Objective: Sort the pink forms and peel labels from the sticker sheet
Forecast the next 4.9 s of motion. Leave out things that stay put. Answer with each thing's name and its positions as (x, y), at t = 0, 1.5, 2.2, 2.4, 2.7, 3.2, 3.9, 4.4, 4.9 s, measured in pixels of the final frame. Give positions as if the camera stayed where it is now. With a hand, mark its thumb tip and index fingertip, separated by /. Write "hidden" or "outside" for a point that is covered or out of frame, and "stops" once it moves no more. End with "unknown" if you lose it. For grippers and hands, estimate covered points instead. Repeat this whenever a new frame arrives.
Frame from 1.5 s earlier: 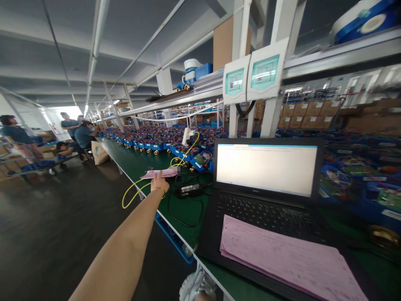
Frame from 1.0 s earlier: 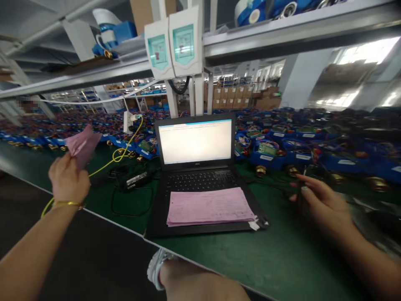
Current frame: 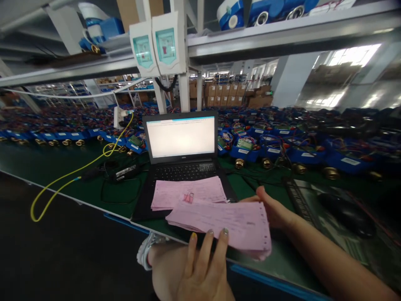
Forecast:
stack of pink forms: (219, 222) (223, 225) (223, 228) (232, 227) (241, 231) (235, 241) (228, 237) (227, 235) (224, 224)
pink binder clip: (188, 198) (188, 213) (190, 212) (191, 209) (196, 208) (205, 211) (255, 196) stops
left hand: (219, 268)/(227, 251) (175, 234)/(183, 237) (175, 228)/(171, 218) (181, 224)/(174, 211) (187, 217)/(190, 213) (200, 219)/(196, 224) (189, 216)/(186, 219) (198, 241)/(197, 227) (188, 224)/(190, 221)
right hand: (258, 185)/(231, 212) (251, 214)/(242, 208) (249, 209)/(250, 208) (253, 207)/(254, 207) (265, 210)/(267, 210) (209, 211)/(206, 206) (257, 191)/(261, 187) (286, 245)/(282, 249) (253, 233)/(252, 226)

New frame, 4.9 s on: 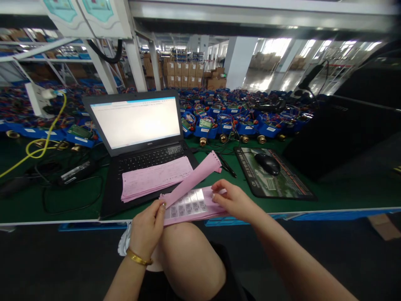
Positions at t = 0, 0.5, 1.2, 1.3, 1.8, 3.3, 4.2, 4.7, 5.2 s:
stack of pink forms: (194, 196) (195, 199) (198, 205) (199, 210) (194, 211) (205, 201) (206, 208) stops
silver sticker sheet: (187, 205) (186, 202) (201, 172) (191, 189) (183, 205) (187, 200) (187, 205) (188, 209) (185, 207)
left hand: (163, 205)/(165, 203) (161, 208)/(163, 203) (171, 217)/(175, 211) (169, 218)/(173, 211) (163, 214)/(161, 206) (170, 195)/(173, 194) (166, 192)/(171, 187) (167, 197)/(169, 190) (166, 199)/(170, 197)
right hand: (215, 194)/(215, 190) (201, 194)/(200, 182) (222, 177)/(220, 153) (211, 187)/(205, 170) (198, 197)/(191, 188) (196, 189)/(194, 190) (195, 197)/(196, 195) (197, 200)/(196, 200) (211, 167)/(206, 167)

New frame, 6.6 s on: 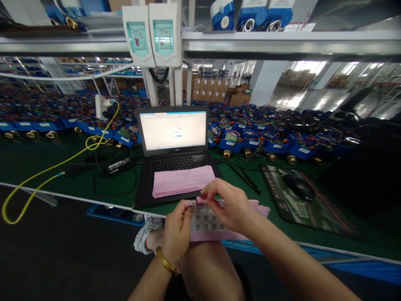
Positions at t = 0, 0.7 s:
pink binder clip: (201, 200) (188, 201)
left hand: (192, 207)/(196, 211) (189, 207)/(185, 196)
right hand: (208, 198)/(210, 203) (234, 201)/(230, 200)

